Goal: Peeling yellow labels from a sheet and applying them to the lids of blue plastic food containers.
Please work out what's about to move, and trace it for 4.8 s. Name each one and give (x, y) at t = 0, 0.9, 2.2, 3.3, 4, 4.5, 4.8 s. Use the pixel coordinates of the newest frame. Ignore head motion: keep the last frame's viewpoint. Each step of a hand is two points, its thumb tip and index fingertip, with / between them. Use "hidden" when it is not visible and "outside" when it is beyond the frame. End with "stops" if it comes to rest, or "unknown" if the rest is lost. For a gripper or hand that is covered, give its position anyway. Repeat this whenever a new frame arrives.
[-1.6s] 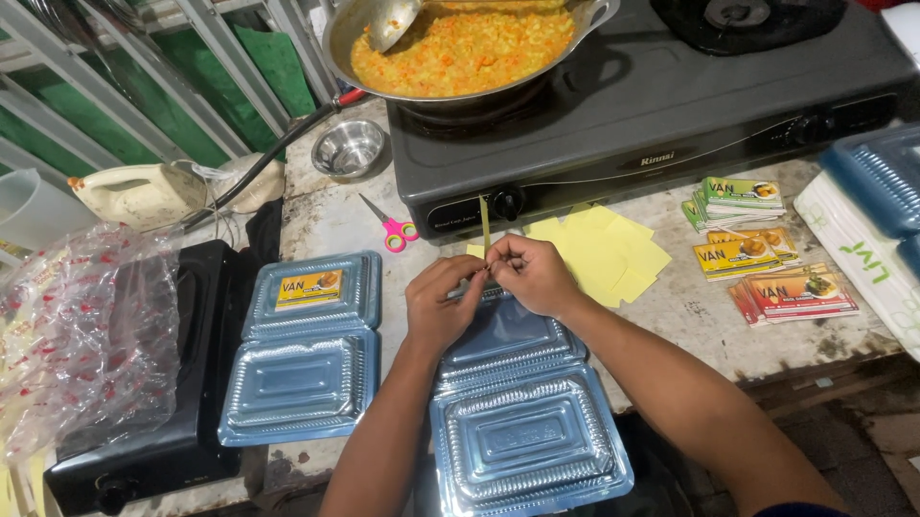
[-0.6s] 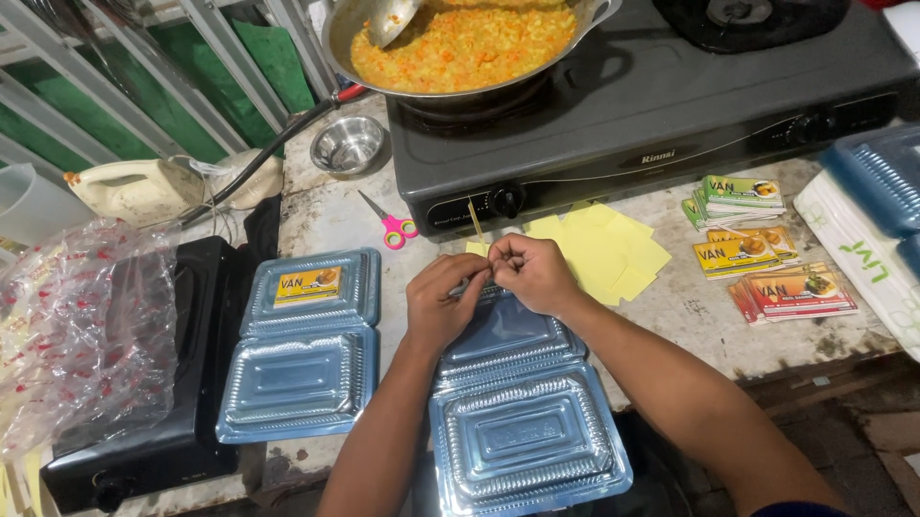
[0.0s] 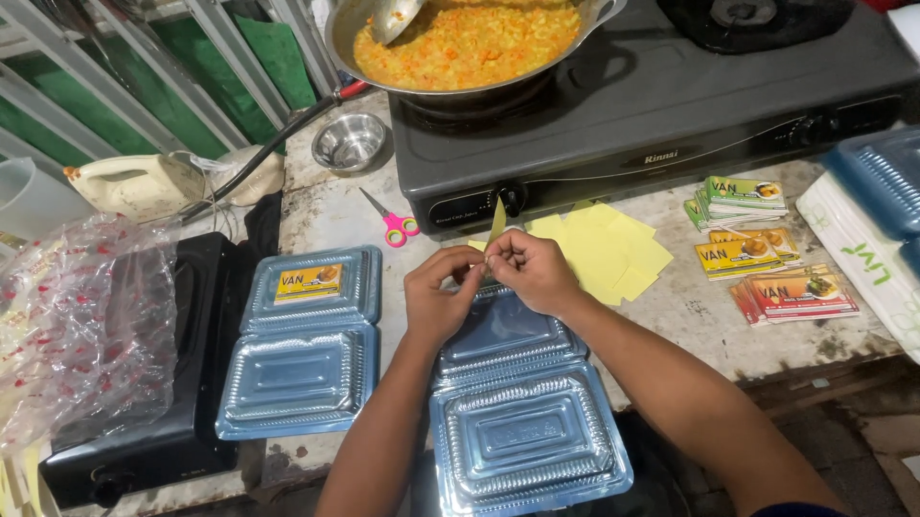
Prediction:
yellow VAN sticker label: (496, 227) (491, 228) (425, 283) (506, 321) (492, 323) stops
pale yellow label backing paper: (497, 223) (492, 224) (600, 233) hidden hidden hidden hidden
left hand: (485, 264)/(484, 258) (480, 267)/(479, 267) (399, 287)/(397, 288) (471, 332)/(468, 337) (460, 336)/(458, 345) stops
right hand: (490, 261)/(487, 258) (487, 265)/(485, 263) (624, 216)/(627, 207) (533, 337)/(533, 293) (528, 333)/(529, 292) (524, 336)/(528, 296) (523, 339)/(529, 297)

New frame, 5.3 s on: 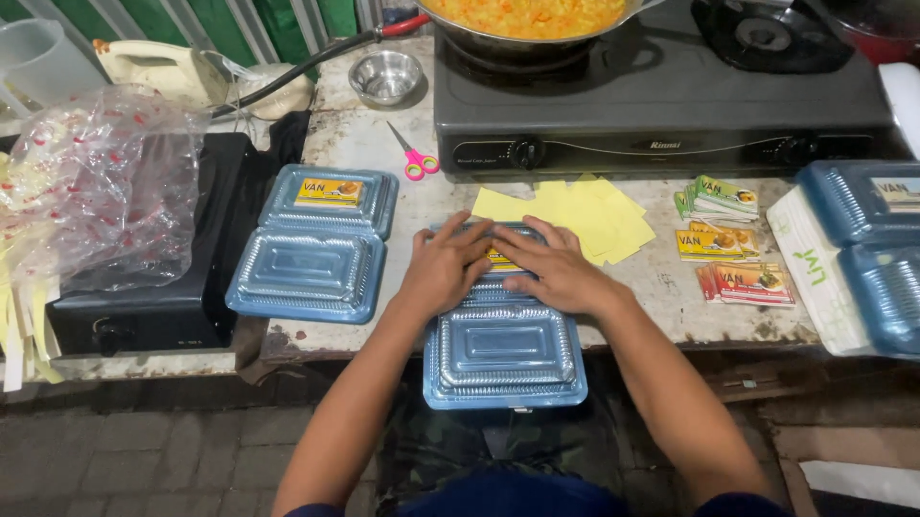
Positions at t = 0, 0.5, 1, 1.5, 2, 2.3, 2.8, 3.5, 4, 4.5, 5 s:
clear bluish plastic clamshell container: (502, 313) (502, 313) (502, 313) (502, 313) (502, 307) (503, 305) (504, 312) (513, 322) (520, 322) (523, 320) (517, 328)
left hand: (487, 261)/(495, 243) (465, 267)/(468, 240) (441, 242)/(418, 228) (467, 258)/(436, 232) (454, 253)/(432, 221) (449, 251)/(433, 219) (440, 253)/(433, 231) (611, 290)/(574, 287) (597, 313)/(585, 305) (598, 320)/(585, 312) (589, 305)/(579, 309)
right hand: (500, 280)/(492, 243) (534, 271)/(525, 234) (562, 259)/(568, 226) (530, 271)/(552, 238) (529, 271)/(555, 230) (539, 268)/(562, 224) (545, 280)/(572, 229) (615, 295)/(586, 270) (608, 308)/(583, 289) (607, 318)/(585, 292) (605, 315)/(630, 296)

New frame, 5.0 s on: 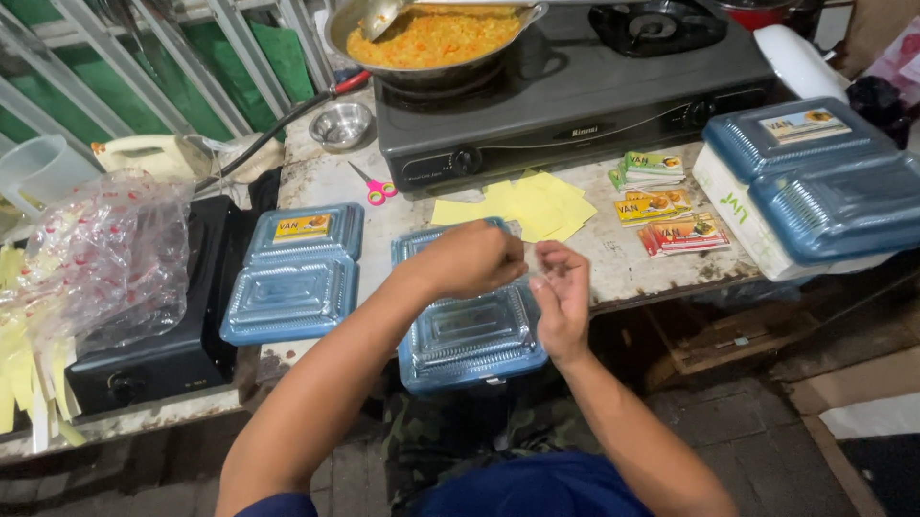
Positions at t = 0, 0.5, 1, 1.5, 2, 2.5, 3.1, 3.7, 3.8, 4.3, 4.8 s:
yellow VAN sticker label: hidden hidden (466, 302) (455, 279) (447, 260) (458, 232) (461, 227) (301, 229) stops
clear bluish plastic clamshell container: (466, 304) (469, 301) (472, 316) (469, 303) (462, 301) (468, 289) (434, 284) (299, 274) stops
left hand: (517, 269)/(513, 275) (507, 257)/(502, 266) (476, 192)/(470, 194) (442, 274)/(448, 232) (434, 291)/(429, 264) (426, 300)/(415, 243) (386, 299)/(376, 265) (254, 271)/(238, 254) (274, 258)/(254, 233) (330, 277)/(305, 247) (429, 242)/(417, 214)
right hand: (532, 274)/(550, 254) (522, 277)/(523, 264) (516, 326)/(515, 328) (521, 301)/(526, 271) (502, 269)/(498, 266) (520, 245)/(518, 238) (515, 265)/(516, 252) (580, 273)/(578, 259) (602, 270)/(600, 257) (668, 236)/(676, 224) (606, 228)/(617, 220)

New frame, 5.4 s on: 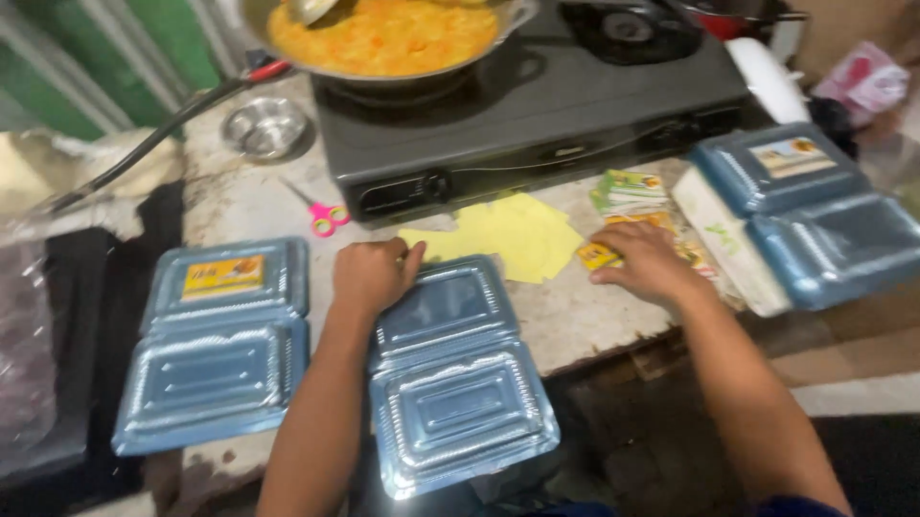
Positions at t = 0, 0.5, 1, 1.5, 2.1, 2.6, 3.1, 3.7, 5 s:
yellow VAN sticker label: (599, 254) (598, 250) (582, 208) (387, 210) (409, 202) (405, 216) (408, 214) (427, 204) (434, 201)
left hand: (420, 249)/(399, 259) (413, 242)/(396, 257) (429, 250)/(412, 247) (425, 242)/(426, 231) (430, 239)/(432, 227) (437, 248)/(440, 236) (439, 245)/(435, 237) (433, 236)/(434, 232) (431, 238)/(432, 236)
right hand: (590, 278)/(592, 242) (589, 276)/(593, 226) (596, 207)/(596, 189) (435, 221)/(434, 214) (427, 237)/(426, 232) stops

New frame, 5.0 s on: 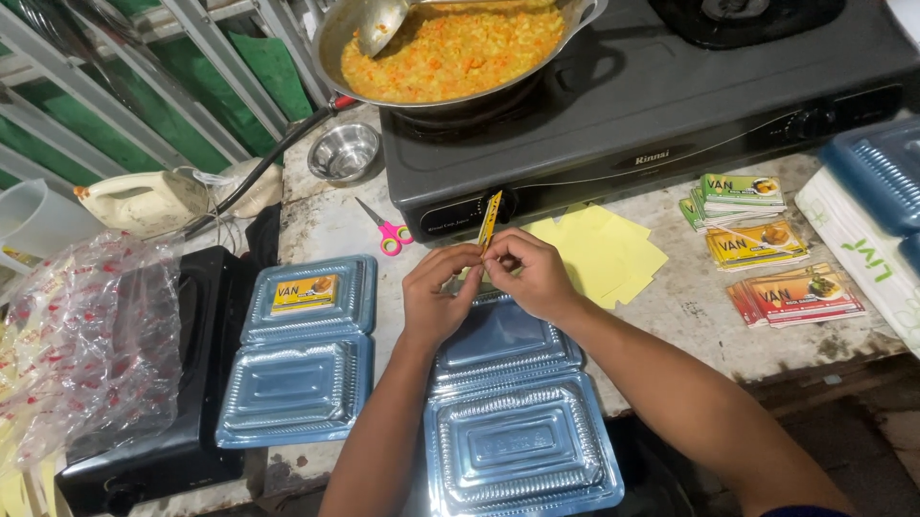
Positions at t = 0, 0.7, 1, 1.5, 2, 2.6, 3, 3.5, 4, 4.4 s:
yellow VAN sticker label: (489, 223) (467, 261) (451, 258) (472, 265) (494, 291) (487, 309) (484, 319) (489, 325) stops
pale yellow label backing paper: (493, 221) (569, 240) (555, 250) hidden hidden hidden hidden hidden hidden hidden
left hand: (483, 263)/(483, 262) (437, 266)/(438, 270) (434, 263)/(433, 268) (461, 273)/(455, 260) (453, 305)/(446, 291) (458, 326)/(449, 314) (457, 333)/(437, 296) (459, 339)/(442, 306) stops
right hand: (485, 262)/(484, 260) (597, 228)/(606, 243) (560, 225)/(562, 212) (497, 266)/(498, 254) (509, 281)/(514, 273) (509, 310)/(512, 290) (516, 321)/(523, 314) (519, 325)/(526, 314) stops

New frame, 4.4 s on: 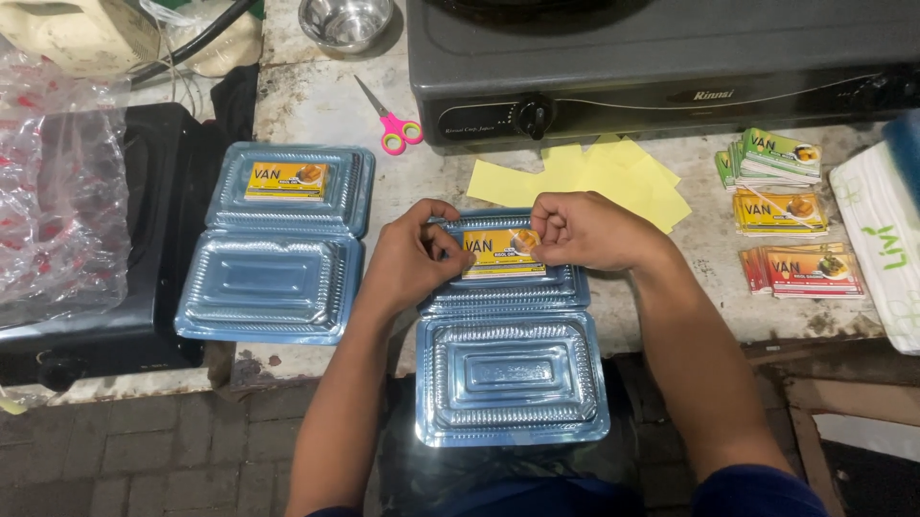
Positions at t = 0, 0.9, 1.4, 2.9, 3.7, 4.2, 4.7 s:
left hand: (467, 263)/(460, 224) (487, 266)/(487, 245) (495, 270)/(507, 250) (478, 240)/(446, 209) (466, 226)/(440, 212) (456, 220)/(436, 209) (424, 211)/(420, 215)
right hand: (539, 259)/(539, 241) (513, 263)/(488, 241) (521, 259)/(514, 239) (523, 226)/(532, 198) (514, 227)/(526, 211) stops

